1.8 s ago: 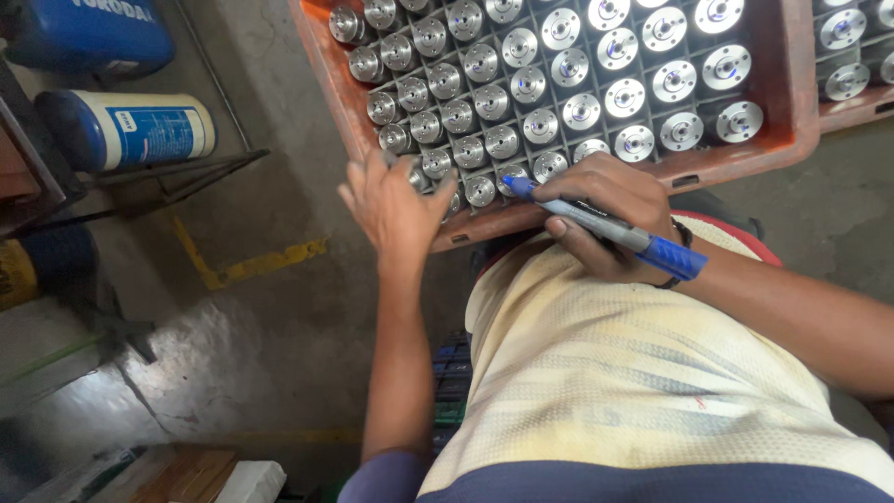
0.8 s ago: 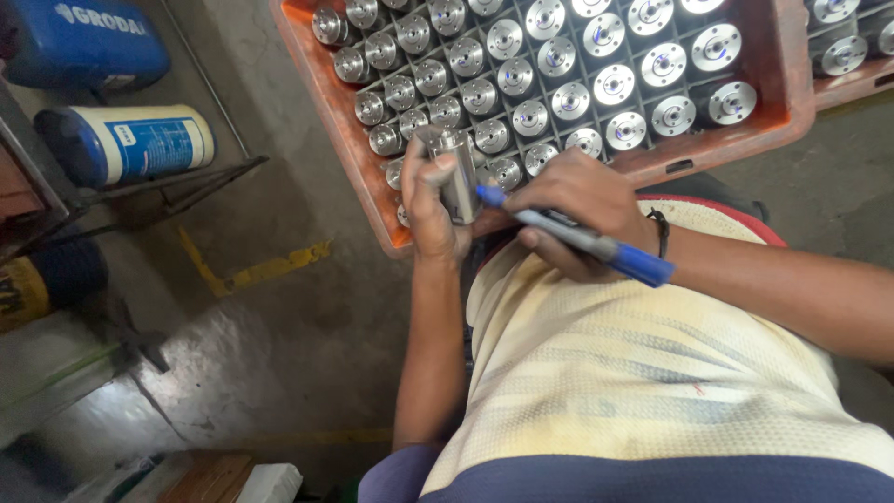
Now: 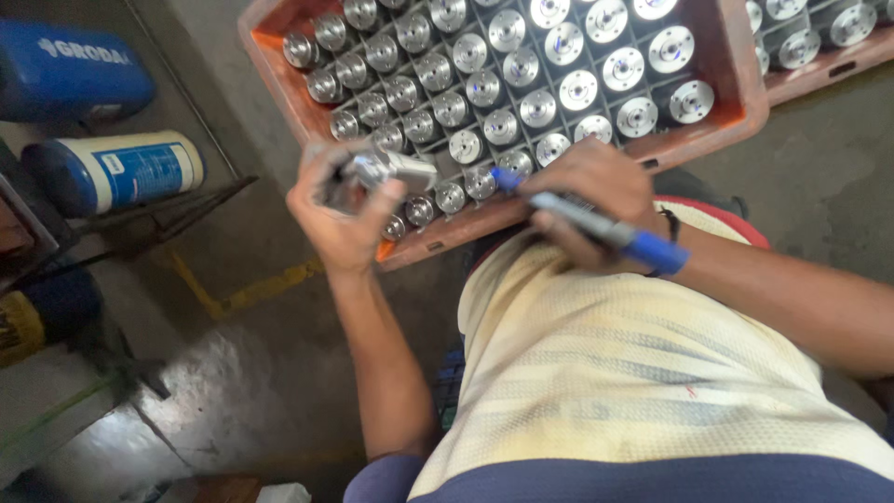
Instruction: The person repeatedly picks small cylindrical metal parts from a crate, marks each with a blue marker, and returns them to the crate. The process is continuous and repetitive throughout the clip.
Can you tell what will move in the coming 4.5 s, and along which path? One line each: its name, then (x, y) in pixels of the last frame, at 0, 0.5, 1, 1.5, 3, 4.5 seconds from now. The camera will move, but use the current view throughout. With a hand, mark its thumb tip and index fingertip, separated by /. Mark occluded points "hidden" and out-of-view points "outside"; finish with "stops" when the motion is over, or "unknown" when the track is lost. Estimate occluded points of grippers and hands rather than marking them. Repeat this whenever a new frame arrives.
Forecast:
blue and grey marker: (590, 221) (565, 237) (605, 201) (586, 241) (606, 243) (646, 210)
cylindrical metal part: (394, 172) (457, 170) (432, 169) hidden hidden hidden
cylindrical metal part: (465, 145) (465, 145) (465, 145) (430, 148) hidden hidden
cylindrical metal part: (538, 108) (538, 108) (538, 108) (538, 108) (538, 108) (519, 112)
left hand: (409, 172)/(386, 137) (433, 138)/(450, 119) (450, 179)/(429, 153) (382, 144)/(425, 107) (442, 97)/(497, 89) (493, 75)/(543, 77)
right hand: (531, 216)/(528, 193) (520, 230)/(514, 210) (548, 188)/(545, 162) (536, 226)/(532, 204) (565, 224)/(560, 204) (589, 206)/(590, 185)

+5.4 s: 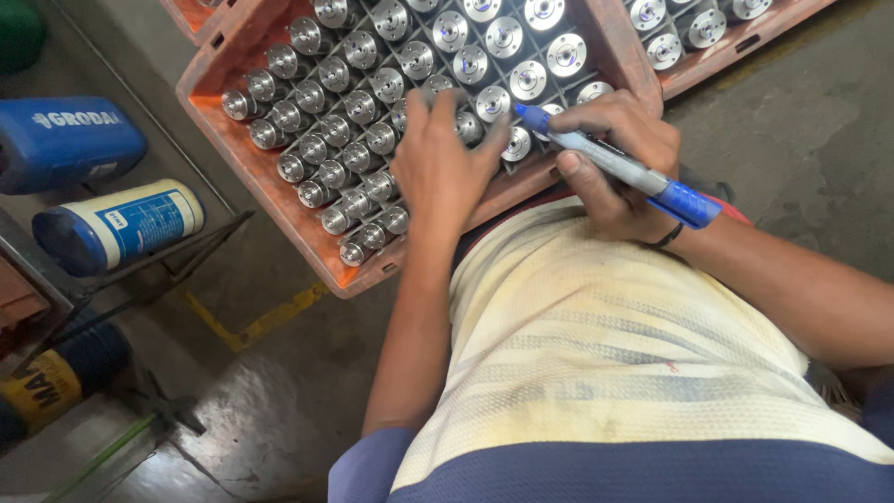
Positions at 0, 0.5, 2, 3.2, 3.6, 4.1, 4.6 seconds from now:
blue and grey marker: (616, 165) (577, 206) (592, 203) (611, 211) (582, 223) (607, 207) (596, 205)
cylindrical metal part: (492, 103) (473, 110) hidden (490, 106) stops
cylindrical metal part: hidden hidden hidden (453, 162) (461, 139) (472, 168) hidden
left hand: (506, 126)/(462, 105) (443, 76)/(488, 69) (445, 85)/(492, 86) (467, 165)/(459, 128) (428, 104)/(477, 99) (448, 143)/(453, 138) (444, 190)/(433, 157)
right hand: (562, 152)/(561, 125) (528, 203)/(527, 180) (536, 204)/(535, 181) (554, 201)/(551, 175) (521, 225)/(518, 206) (553, 198)/(546, 173) (536, 202)/(532, 174)

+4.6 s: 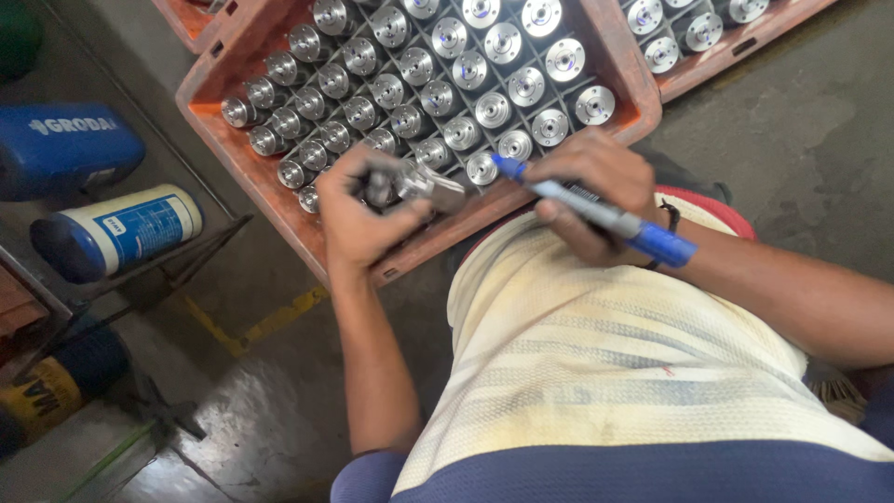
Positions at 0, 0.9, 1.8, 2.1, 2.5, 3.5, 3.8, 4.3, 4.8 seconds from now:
blue and grey marker: (594, 210) (571, 219) (508, 265) (523, 252) (535, 226) (496, 264) (502, 247) (508, 231) (506, 233)
cylindrical metal part: (429, 187) (454, 174) hidden hidden hidden hidden hidden hidden hidden
cylindrical metal part: hidden hidden (416, 174) (419, 180) (425, 208) hidden hidden hidden hidden
cylindrical metal part: hidden hidden hidden hidden (396, 225) (406, 196) (389, 206) (394, 227) (394, 227)
cylindrical metal part: hidden hidden hidden hidden hidden hidden hidden (377, 234) (365, 218)
left hand: (444, 196)/(431, 162) (436, 165)/(436, 157) (375, 153)/(415, 143) (404, 157)/(406, 143) (372, 202)/(375, 191) (387, 168)/(386, 158) (367, 185)/(382, 183) (389, 238)/(357, 221) (373, 221)/(357, 204)
right hand: (534, 207)/(530, 179) (517, 217)/(511, 196) (471, 249)/(461, 232) (476, 246)/(469, 228) (490, 221)/(479, 198) (457, 254)/(451, 239) (456, 256)/(450, 238) (463, 233)/(453, 211) (458, 235)/(445, 212)

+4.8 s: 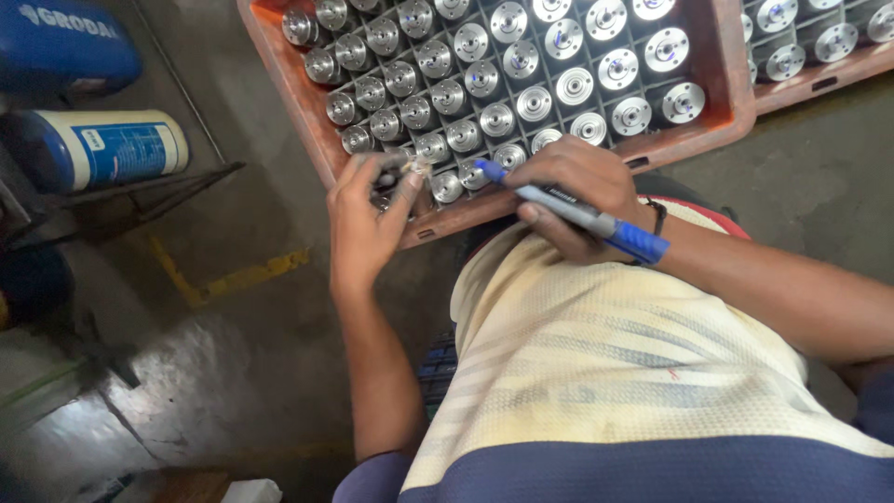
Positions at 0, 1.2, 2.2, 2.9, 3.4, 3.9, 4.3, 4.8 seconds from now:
blue and grey marker: (571, 211) (539, 221) (555, 199) (511, 229) (516, 252) (542, 216) (550, 211) (529, 239)
cylindrical metal part: (405, 175) (427, 175) (419, 202) stops
cylindrical metal part: hidden hidden (369, 205) (409, 186) (408, 190) (373, 217) (390, 209) (390, 209)
cylindrical metal part: hidden hidden (376, 174) (376, 174) (376, 174) (376, 174) (356, 181) (323, 175)
left hand: (415, 178)/(401, 158) (416, 148)/(422, 130) (382, 208)/(362, 201) (379, 160)/(409, 144) (380, 171)/(389, 148) (383, 213)/(369, 188) (381, 181)/(353, 163) (258, 175)/(295, 146)
right hand: (519, 204)/(514, 177) (500, 233)/(485, 211) (519, 202)/(505, 172) (475, 249)/(457, 226) (483, 257)/(471, 233) (508, 221)/(492, 189) (514, 215)/(500, 183) (496, 245)/(480, 214)

